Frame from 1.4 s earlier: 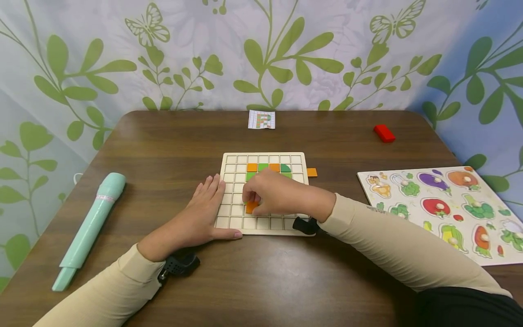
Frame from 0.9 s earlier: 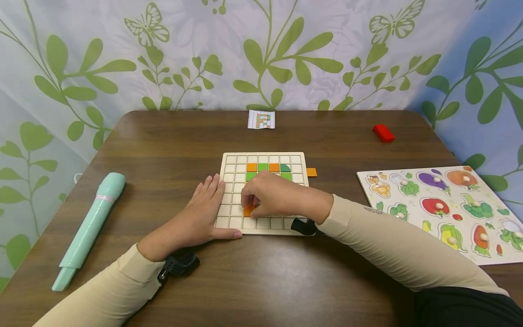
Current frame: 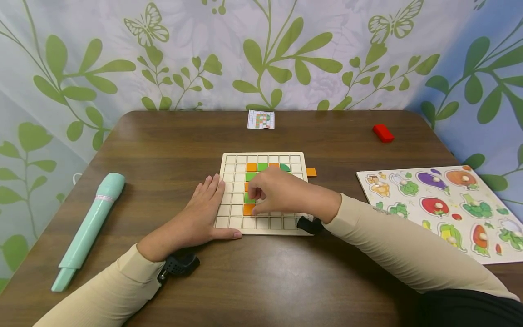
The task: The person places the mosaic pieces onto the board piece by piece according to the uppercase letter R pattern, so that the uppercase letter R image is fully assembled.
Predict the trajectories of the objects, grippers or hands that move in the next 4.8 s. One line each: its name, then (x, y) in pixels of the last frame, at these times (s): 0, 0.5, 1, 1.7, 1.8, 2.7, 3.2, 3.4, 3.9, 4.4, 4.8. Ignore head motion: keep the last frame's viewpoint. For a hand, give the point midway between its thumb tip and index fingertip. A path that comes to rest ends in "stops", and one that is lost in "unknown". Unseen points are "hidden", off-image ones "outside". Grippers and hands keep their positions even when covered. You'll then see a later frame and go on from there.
green square mosaic tile: hidden hidden (344, 210) (344, 210) (344, 210) (344, 210) (344, 210) (345, 210) (344, 210) (340, 207) (325, 204)
right hand: (257, 209) (277, 195) (305, 191) (326, 192) (329, 192) (342, 204) (346, 215) (346, 216) (344, 214) (341, 210) (327, 207)

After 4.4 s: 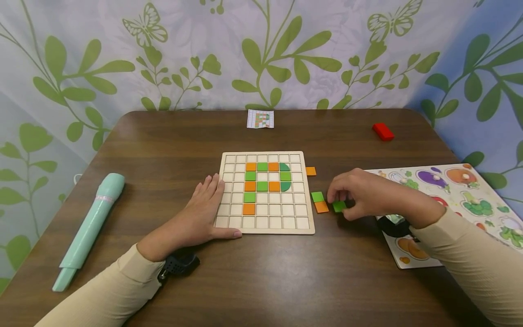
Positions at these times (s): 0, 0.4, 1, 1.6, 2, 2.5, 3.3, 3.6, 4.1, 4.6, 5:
green square mosaic tile: (339, 206) (325, 203) (299, 205) (263, 215) (251, 220) stops
right hand: (340, 209) (327, 206) (300, 208) (266, 217) (255, 221) (251, 228) (260, 218) (277, 202) (303, 183) (316, 171) (315, 171)

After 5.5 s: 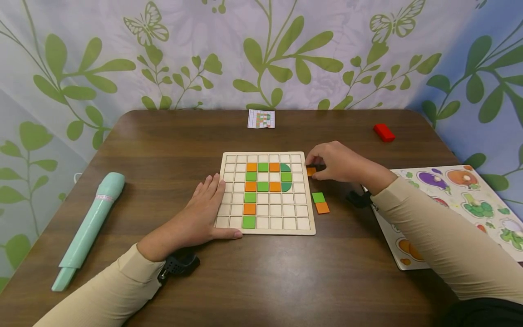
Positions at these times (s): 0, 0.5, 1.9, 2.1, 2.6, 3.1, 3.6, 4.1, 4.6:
orange square mosaic tile: (311, 171) (311, 170) (289, 180) (281, 186) (267, 197) stops
right hand: (315, 171) (316, 172) (292, 184) (286, 189) (272, 201) (268, 202) (267, 203) (276, 196) (296, 191)

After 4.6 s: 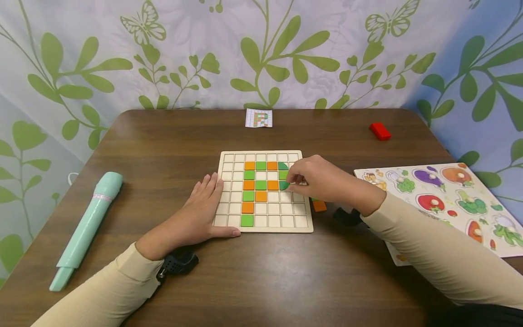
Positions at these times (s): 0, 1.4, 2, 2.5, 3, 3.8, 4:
green square mosaic tile: hidden (315, 195) (315, 195) (314, 194) (317, 193) (299, 195) (288, 198)
right hand: (293, 190) (320, 196) (321, 197) (320, 197) (321, 197) (302, 198) (293, 201)

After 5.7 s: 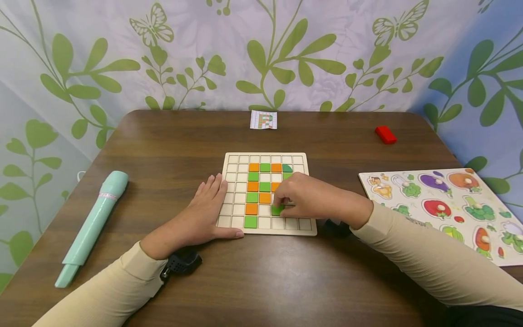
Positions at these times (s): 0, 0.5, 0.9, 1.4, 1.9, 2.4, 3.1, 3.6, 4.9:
right hand: (282, 215) (284, 214) (291, 208) (308, 202) (321, 204) (323, 211) (327, 209) (326, 205) unknown

